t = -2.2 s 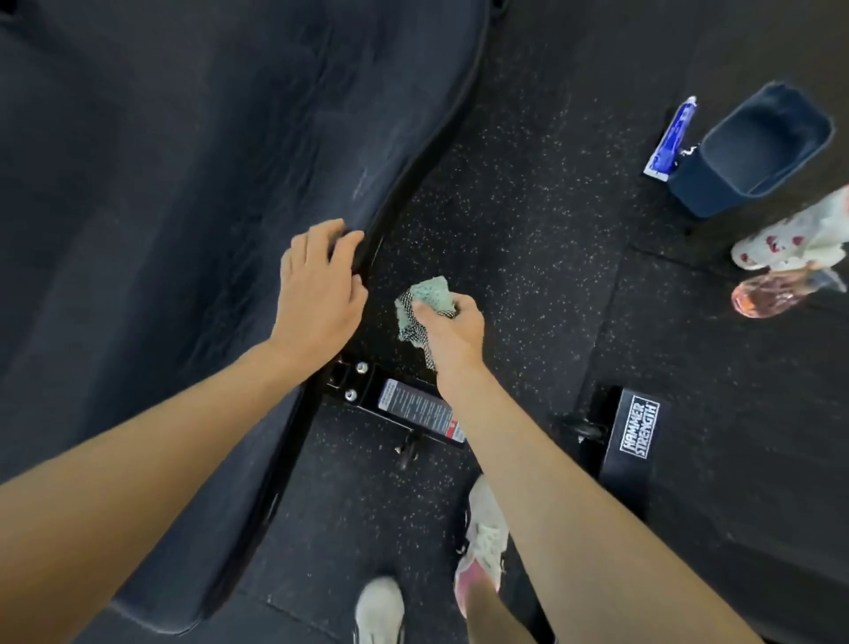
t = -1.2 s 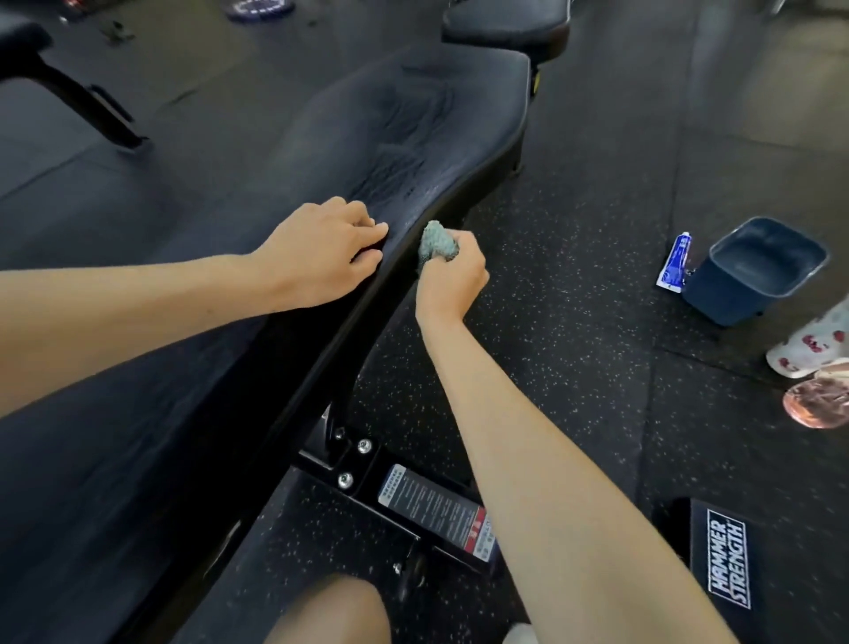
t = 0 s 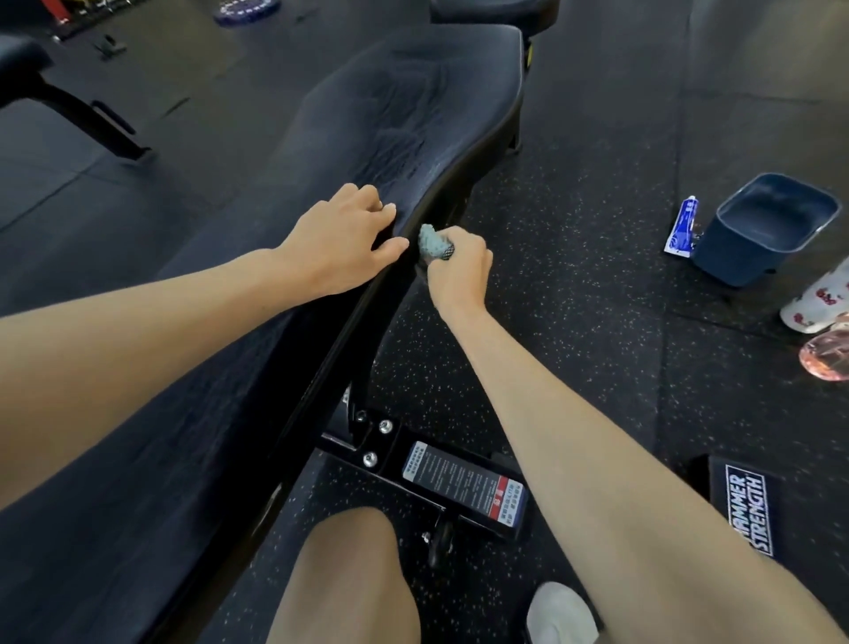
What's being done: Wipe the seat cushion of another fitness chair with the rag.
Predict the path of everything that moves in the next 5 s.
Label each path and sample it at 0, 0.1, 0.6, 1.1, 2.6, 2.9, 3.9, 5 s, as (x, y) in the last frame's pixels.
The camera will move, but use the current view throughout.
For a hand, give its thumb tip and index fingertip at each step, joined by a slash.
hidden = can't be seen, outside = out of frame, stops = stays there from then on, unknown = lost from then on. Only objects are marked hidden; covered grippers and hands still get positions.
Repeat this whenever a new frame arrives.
green mesh rag: (434, 244) (427, 265) (437, 231) (435, 268) (365, 365) (319, 456) (278, 544) (255, 567)
left hand: (404, 236)/(390, 209) (404, 234)/(392, 204) (404, 238)/(390, 203) (397, 233)/(388, 204) (308, 341)/(306, 284) (280, 383)/(293, 327) (250, 430)/(273, 374) (253, 432)/(274, 376)
right hand: (442, 258)/(431, 238) (431, 269)/(422, 260) (439, 242)/(437, 225) (431, 271)/(431, 260) (378, 381)/(362, 358) (328, 478)/(312, 446) (284, 558)/(270, 523) (254, 584)/(240, 576)

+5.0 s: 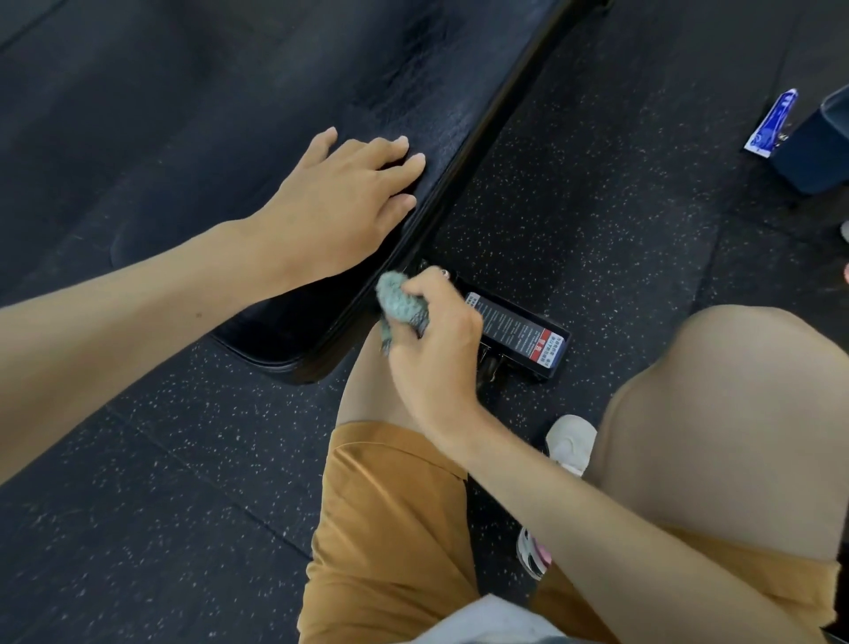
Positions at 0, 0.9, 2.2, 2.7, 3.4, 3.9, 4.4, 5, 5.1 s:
green mesh rag: (401, 303) (458, 264) outside hidden hidden outside outside outside outside
left hand: (403, 194)/(417, 151) (408, 195)/(415, 157) outside unknown
right hand: (396, 319)/(393, 304) (449, 276)/(451, 264) outside unknown

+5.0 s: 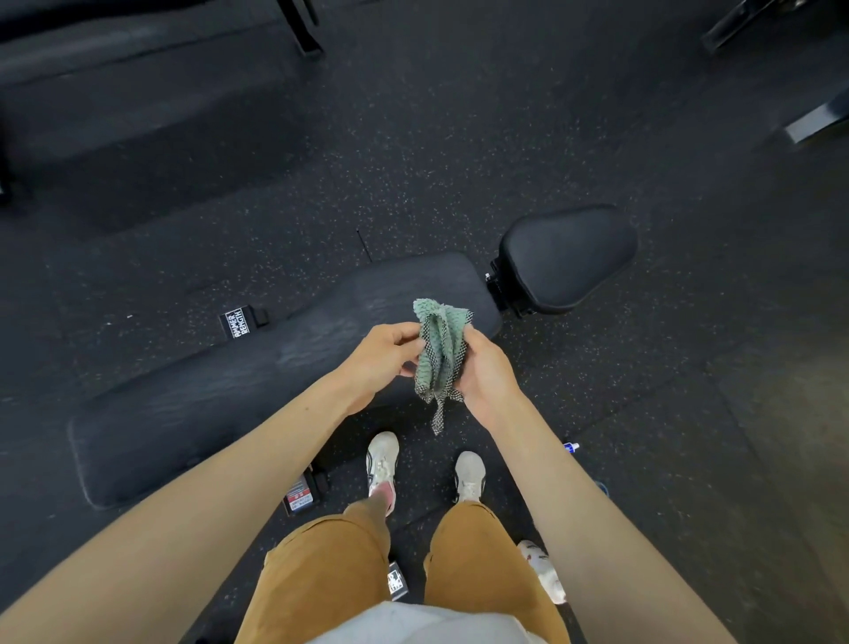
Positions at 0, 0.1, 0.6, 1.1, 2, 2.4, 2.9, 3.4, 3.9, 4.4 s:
green mesh rag: (440, 351) (449, 353) (531, 368) (608, 377) (594, 386) (591, 431) (561, 397) (555, 419) (587, 408) (572, 395)
left hand: (421, 342)/(445, 335) (432, 343)/(454, 336) (483, 350)/(480, 325) (626, 415)/(604, 375) (530, 384)/(544, 381) (624, 423)/(650, 435) (544, 398)/(527, 431) (547, 409)/(547, 399) (558, 434)/(554, 437) (496, 404)/(551, 408)
right hand: (466, 326)/(438, 328) (474, 313)/(438, 327) (555, 349)/(527, 343) (592, 380)/(584, 365) (651, 358)/(638, 351) (600, 367)/(542, 395) (570, 392)/(549, 373) (575, 413)/(548, 375) (589, 396)/(572, 375) (615, 360)/(623, 346)

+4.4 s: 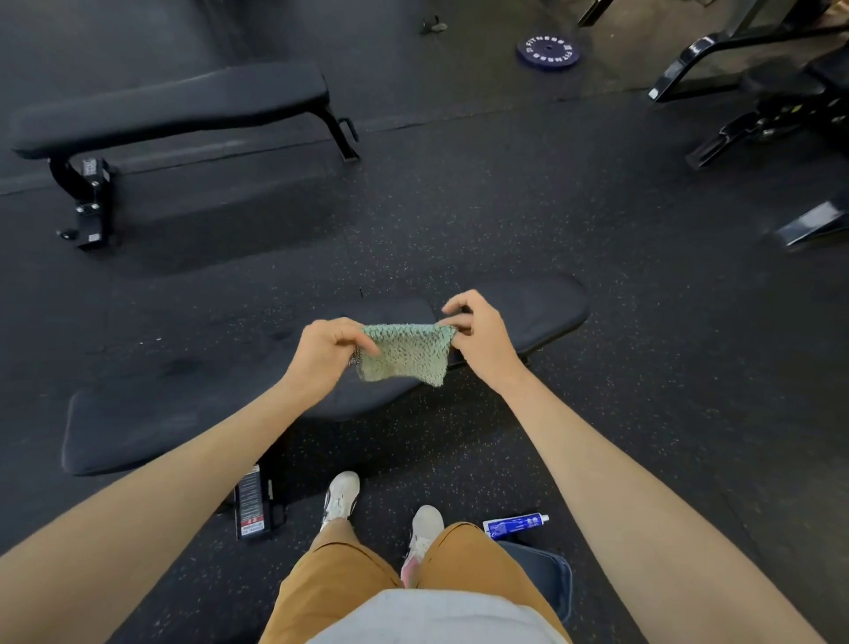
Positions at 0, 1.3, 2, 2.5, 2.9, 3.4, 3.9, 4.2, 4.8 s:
green mesh rag: (405, 352) (336, 362) (373, 430) (399, 431) (433, 379) (408, 394) (385, 406) (398, 401) (341, 422)
left hand: (342, 351)/(376, 352) (311, 366)/(321, 343) (329, 427)/(351, 426) (409, 440)/(397, 431) (438, 398)/(441, 395) (413, 412)/(409, 406) (383, 418)/(384, 414) (402, 416)/(401, 412) (339, 430)/(343, 431)
right hand: (453, 336)/(444, 315) (356, 358)/(356, 343) (416, 430)/(397, 427) (417, 422)/(410, 425) (452, 374)/(442, 377) (423, 366)/(434, 366) (424, 368)/(436, 372) (413, 375)/(418, 379) (375, 395)/(379, 400)

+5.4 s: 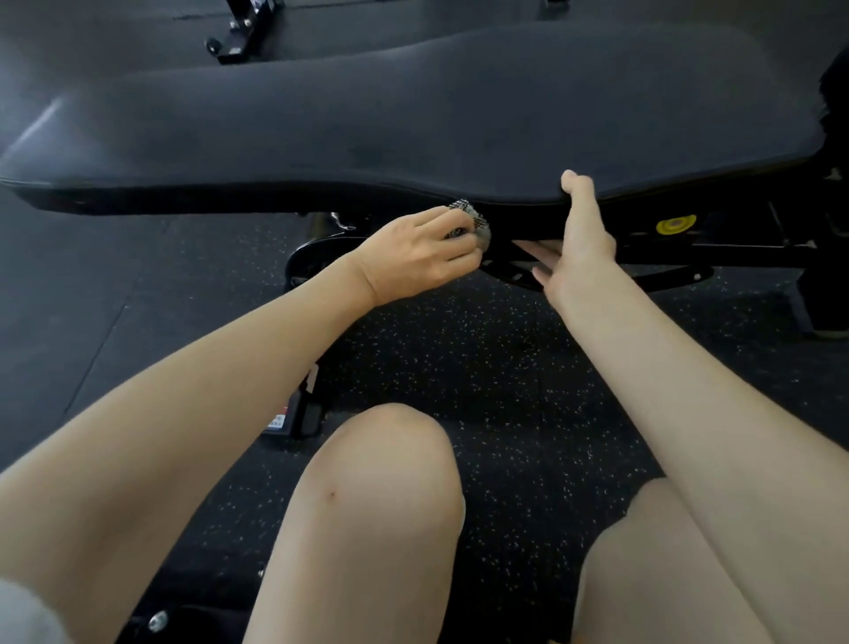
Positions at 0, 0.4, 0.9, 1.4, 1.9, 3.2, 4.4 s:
green mesh rag: (470, 222) (401, 206) (332, 208) (343, 199) (250, 193) (114, 215) (63, 226)
left hand: (462, 241)/(464, 252) (403, 226)/(410, 235) (319, 221)/(332, 226) (317, 217)/(326, 191) (247, 223)/(233, 201) (123, 248)/(105, 212) (76, 257)/(63, 218)
right hand: (548, 176)/(545, 214) (553, 177)/(543, 213) (559, 170)/(547, 212) (438, 171)/(453, 227) (407, 204)/(381, 233) (192, 209)/(160, 161) (198, 216)/(160, 161)

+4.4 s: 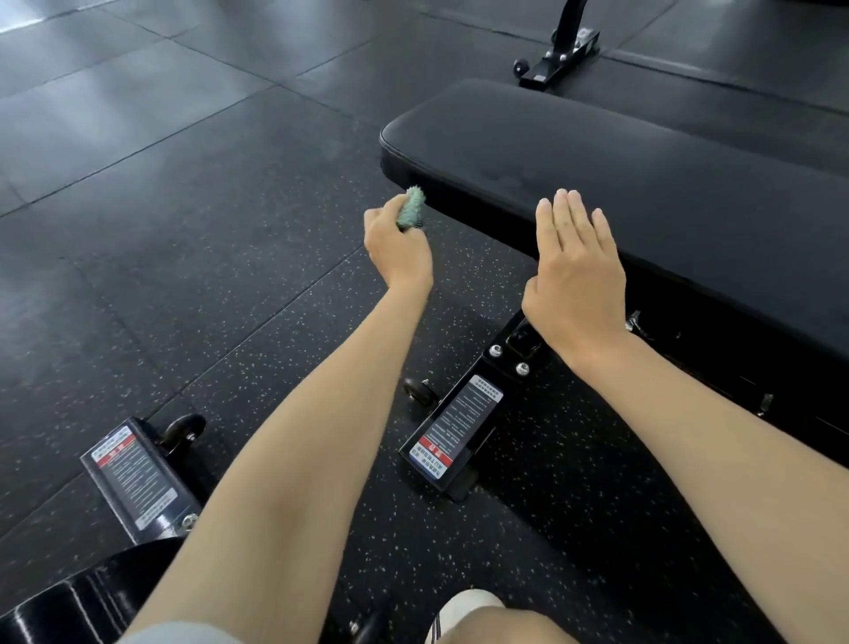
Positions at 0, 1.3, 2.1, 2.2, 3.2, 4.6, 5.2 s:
green mesh rag: (411, 208) (388, 184) (499, 221) (531, 235) (817, 363) outside outside
left hand: (403, 241)/(414, 200) (383, 216)/(381, 180) (490, 257)/(498, 217) (517, 272)/(527, 235) (794, 415)/(797, 356) outside outside
right hand: (551, 269)/(557, 201) (553, 266)/(554, 204) (563, 281)/(579, 198) (612, 304)/(630, 224) outside outside outside

